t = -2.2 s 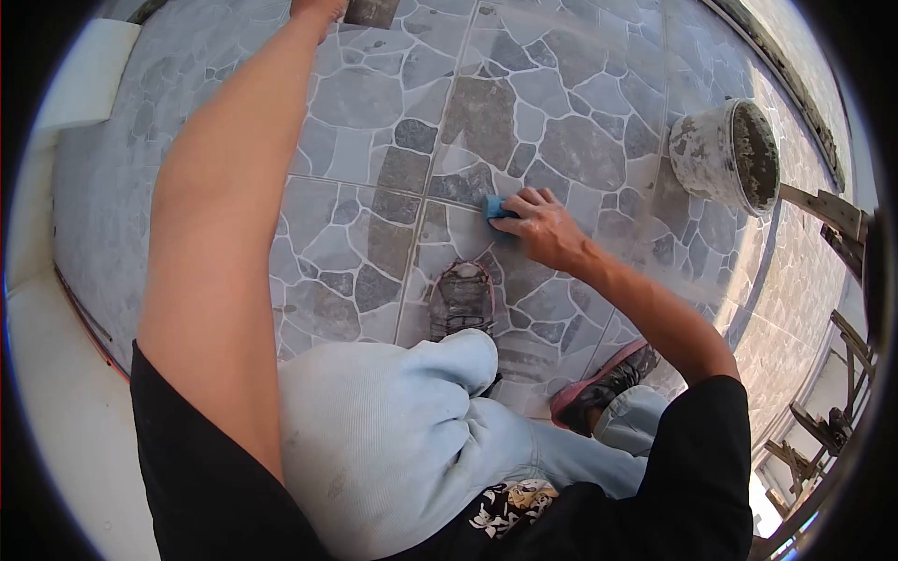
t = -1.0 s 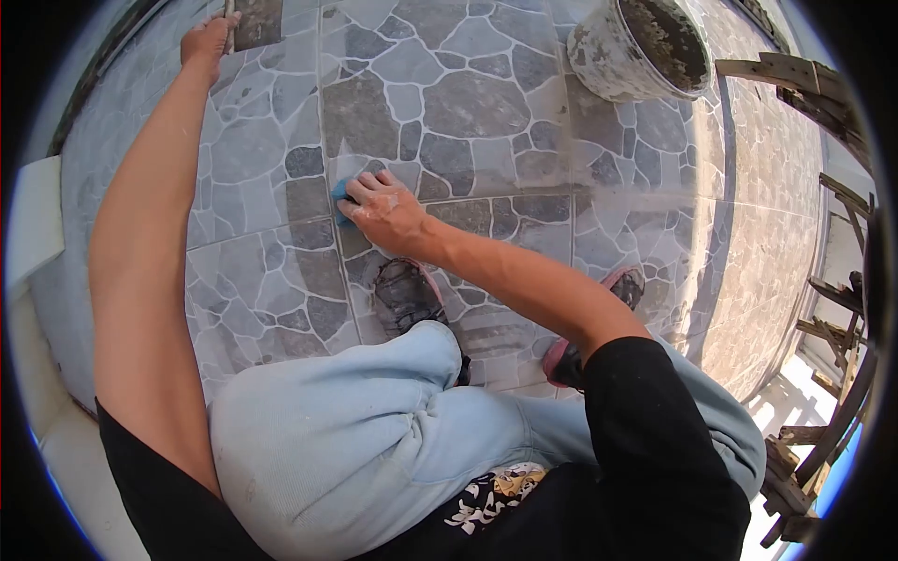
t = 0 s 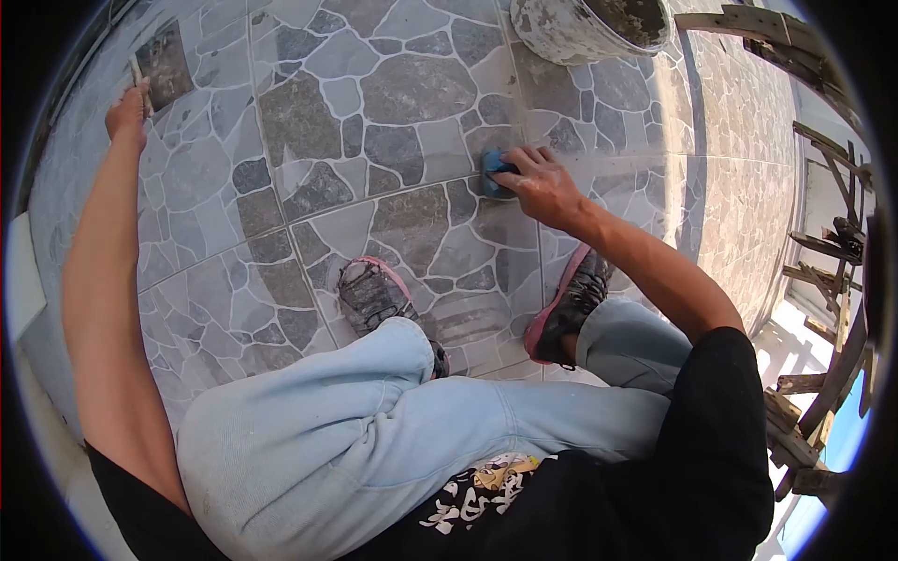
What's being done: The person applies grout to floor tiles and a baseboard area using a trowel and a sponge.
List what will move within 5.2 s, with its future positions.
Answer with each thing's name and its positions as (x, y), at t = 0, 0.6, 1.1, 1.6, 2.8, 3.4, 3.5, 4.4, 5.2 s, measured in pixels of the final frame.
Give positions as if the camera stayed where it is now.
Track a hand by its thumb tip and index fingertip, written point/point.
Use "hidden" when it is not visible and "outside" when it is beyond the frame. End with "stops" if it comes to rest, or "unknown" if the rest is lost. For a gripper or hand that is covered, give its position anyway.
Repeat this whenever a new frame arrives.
blue sponge: (494, 171) (505, 167) (342, 202) (527, 163) (631, 154) (680, 152) (677, 146) (678, 158) (657, 151)
flat metal trowel: (161, 67) (177, 21) outside (183, 54) (113, 33) (112, 104) (111, 120) (113, 99) (98, 108)
left hand: (147, 77)/(142, 80) (161, 36)/(160, 37) (203, 1)/outside (163, 61)/(164, 61) unknown
right hand: (515, 188)/(492, 177) (524, 181)/(510, 171) (371, 221)/(364, 215) (539, 181)/(532, 163) (632, 169)/(629, 155) (673, 159)/(676, 146) (667, 156)/(670, 145) (677, 163)/(676, 155) (662, 158)/(665, 149)

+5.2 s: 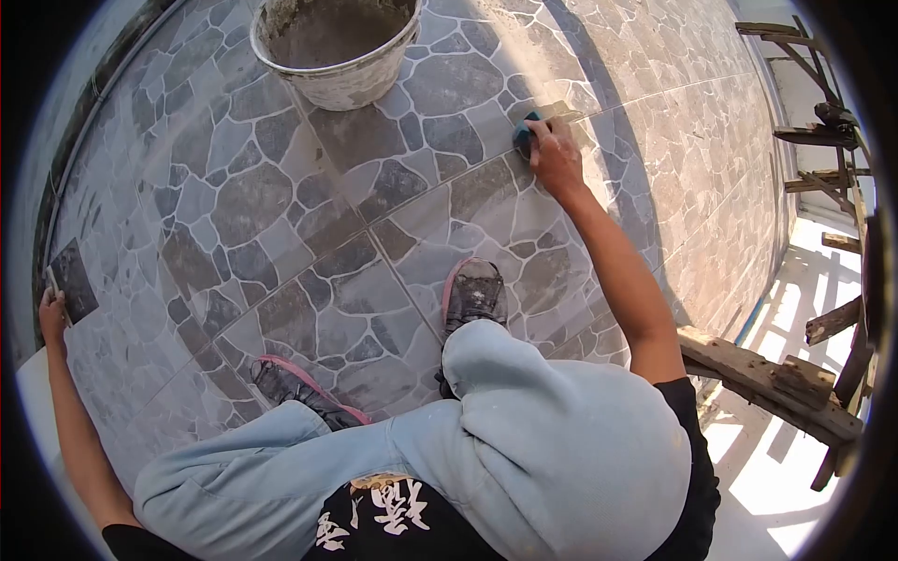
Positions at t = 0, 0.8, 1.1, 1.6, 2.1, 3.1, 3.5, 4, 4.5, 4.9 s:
blue sponge: (526, 135) (534, 127) (289, 265) (577, 127) (578, 157) (555, 95) (631, 303) (550, 85) (617, 307) (605, 250)
flat metal trowel: (70, 282) (77, 317) (76, 274) (78, 290) (75, 301) (90, 191) (83, 287) (83, 212) (84, 281) (80, 264)
left hand: (59, 289)/(59, 283) (65, 326)/(64, 322) (61, 285)/(60, 280) (63, 293)/(62, 284) (62, 278)/(63, 272) (72, 191)/(74, 181) (67, 283)/(67, 271) (69, 219)/(70, 208) (71, 279)/(70, 272) (66, 264)/(66, 253)
right hand: (536, 139)/(537, 127) (541, 132)/(542, 118) (316, 274)/(299, 267) (592, 149)/(581, 132) (583, 168)/(579, 159) (564, 104)/(560, 99) (635, 309)/(634, 296) (562, 97)/(550, 83) (608, 306)/(621, 306) (591, 266)/(603, 249)

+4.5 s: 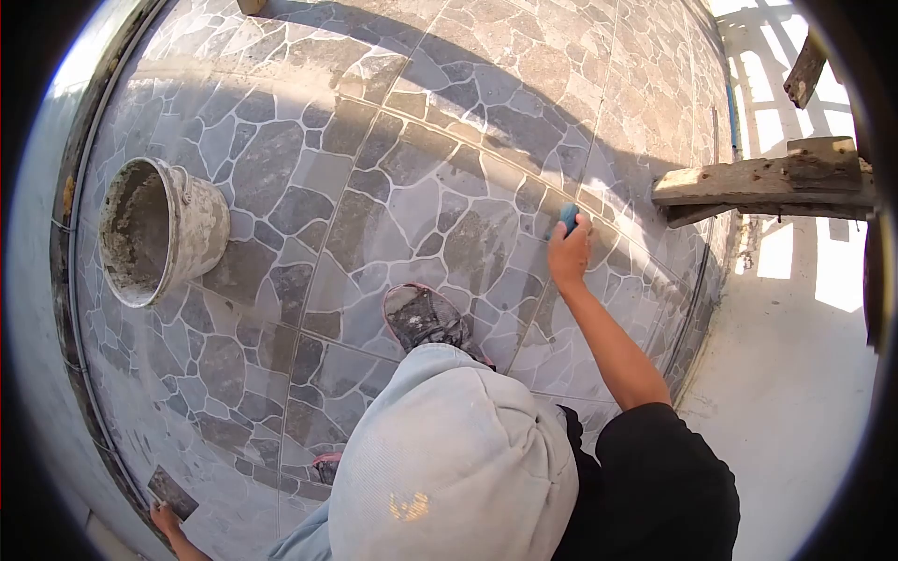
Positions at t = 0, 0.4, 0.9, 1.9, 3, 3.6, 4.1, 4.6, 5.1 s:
blue sponge: (570, 219) (506, 184) (529, 209) (319, 313) (314, 349) (257, 379) (273, 183) (275, 389) (231, 457)
flat metal trowel: (171, 494) (160, 486) (164, 491) (151, 494) (149, 493) (168, 501) (158, 491) (152, 479) (147, 465)
white grout bucket: (163, 231) (163, 231) (163, 231) (163, 231) (163, 231) (163, 231) (163, 231) (163, 231) (120, 310)
left hand: (162, 500)/(158, 496) (152, 493)/(146, 486) (155, 500)/(151, 496) (147, 509)/(146, 505) (144, 508)/(139, 503) (162, 516)/(160, 513) (148, 495)/(151, 492) (114, 265)/(115, 262) (105, 354)/(114, 347)
right hand: (559, 225)/(574, 214) (503, 209)/(502, 186) (538, 230)/(539, 206) (343, 281)/(317, 264) (335, 336)/(312, 337) (268, 354)/(245, 351) (287, 200)/(276, 176) (284, 394)/(255, 377) (242, 465)/(216, 447)

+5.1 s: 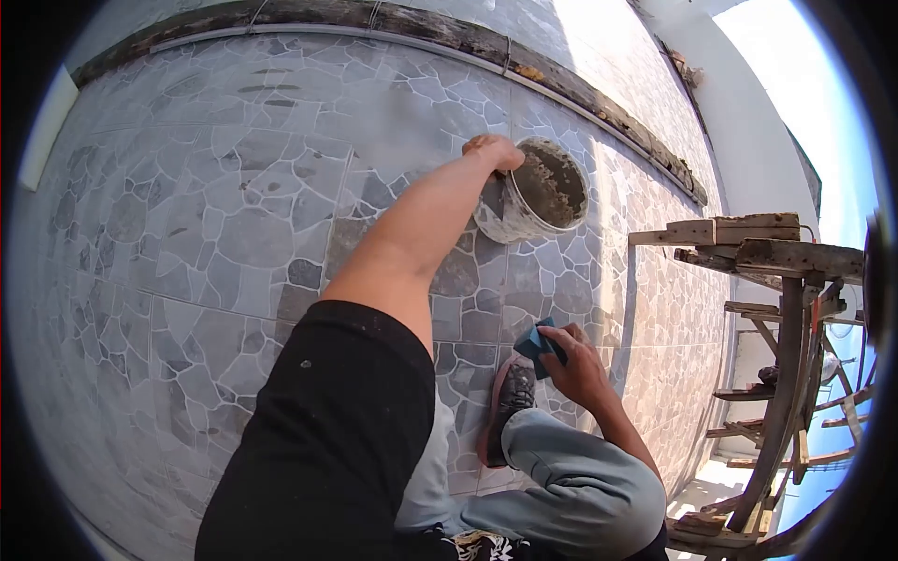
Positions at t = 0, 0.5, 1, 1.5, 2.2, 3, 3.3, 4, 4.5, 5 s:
blue sponge: (539, 345) (500, 331) (512, 182) (511, 228) (490, 236) (547, 175) (445, 222) (524, 184) (613, 236) (563, 232)
flat metal trowel: (334, 127) (362, 132) (231, 134) (192, 198) (213, 158) (128, 237) (170, 218) (164, 228) (121, 240) (253, 160)
white grout bucket: (533, 191) (416, 123) (397, 127) stops
left hand: (510, 159)/(500, 165) (383, 116)/(374, 129) (245, 89)/(217, 123) (188, 165)/(174, 189) (209, 132)/(197, 153) (118, 217)/(120, 238) (156, 196)/(152, 216) (155, 201)/(151, 224) (122, 197)/(116, 223) (260, 133)/(245, 142)
right hand: (547, 359)/(544, 331) (511, 339)/(503, 323) (516, 193)/(512, 179) (518, 238)/(512, 227) (504, 246)/(495, 235) (538, 189)/(540, 180) (458, 242)/(448, 228) (507, 200)/(508, 192) (609, 235)/(609, 235) (562, 243)/(560, 237)

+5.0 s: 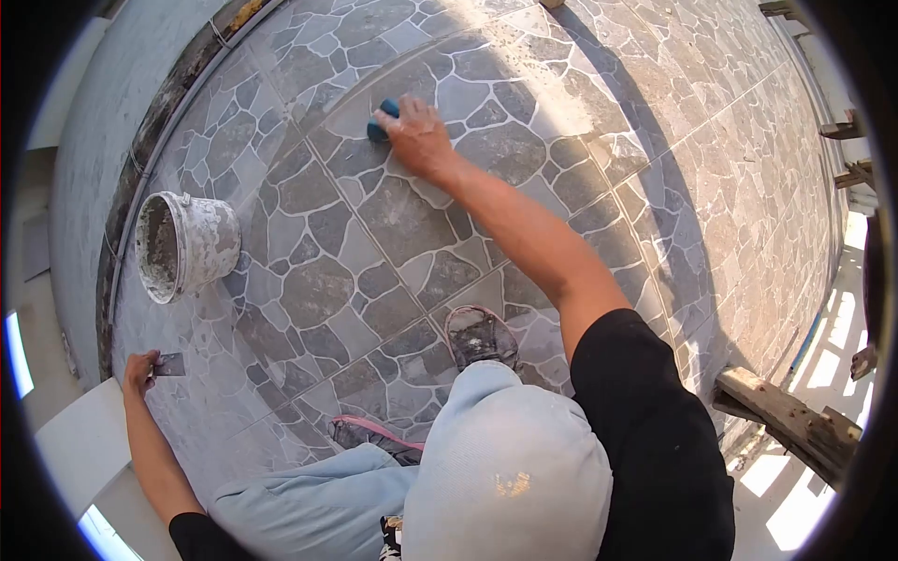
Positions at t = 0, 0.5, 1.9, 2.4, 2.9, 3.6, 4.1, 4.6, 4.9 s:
blue sponge: (383, 121) (303, 254) (443, 219) (599, 179) (479, 27) (564, 55) (545, 140) (546, 138) (600, 166)
flat metal trowel: (168, 365) (175, 387) (183, 406) (196, 450) (191, 441) (214, 400) (462, 43) (549, 69) (425, 56)
left hand: (155, 354)/(156, 367) (162, 375)/(163, 386) (169, 397)/(170, 410) (181, 438)/(182, 450) (176, 431)/(180, 447) (202, 385)/(197, 394) (447, 34)/(448, 31) (530, 38)/(532, 39) (411, 42)/(418, 42)
right hand: (394, 135)/(390, 127) (319, 242)/(318, 236) (471, 199)/(453, 186) (615, 179)/(603, 153) (498, 35)/(495, 31) (568, 67)/(558, 43) (553, 151)/(547, 136) (551, 150)/(546, 134) (602, 175)/(596, 157)

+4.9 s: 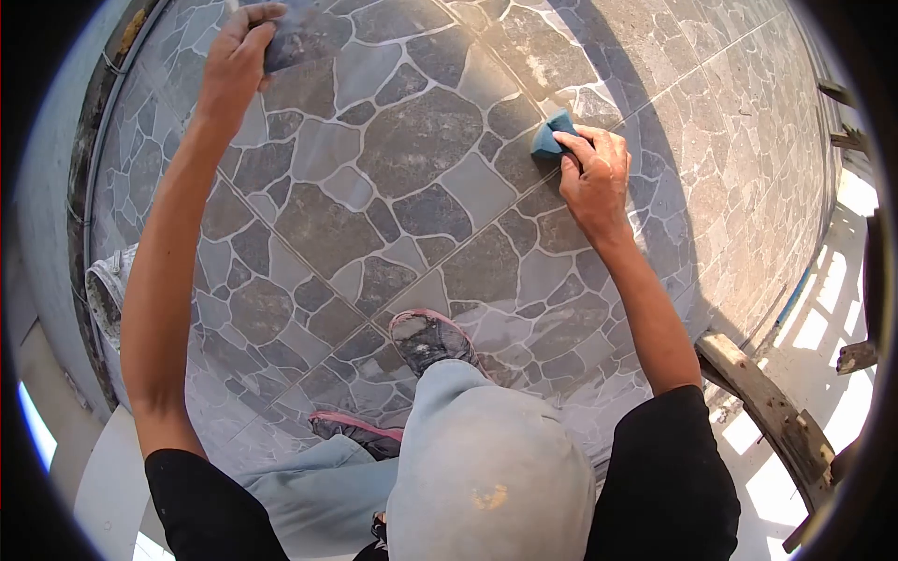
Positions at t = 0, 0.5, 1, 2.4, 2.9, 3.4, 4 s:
blue sponge: (554, 139) (424, 4) (531, 92) outside outside outside outside
flat metal trowel: (297, 39) (202, 333) (204, 380) (202, 443) (200, 443) (201, 437) (199, 449)
left hand: (272, 30)/(286, 24) (189, 354)/(197, 353) (191, 388)/(198, 389) (196, 456)/(201, 453) (195, 455)/(200, 451) (196, 452)/(203, 446) (197, 461)/(204, 457)
right hand: (557, 150)/(549, 128) (452, 12)/(443, 5) (560, 119)/(534, 96) outside outside outside outside

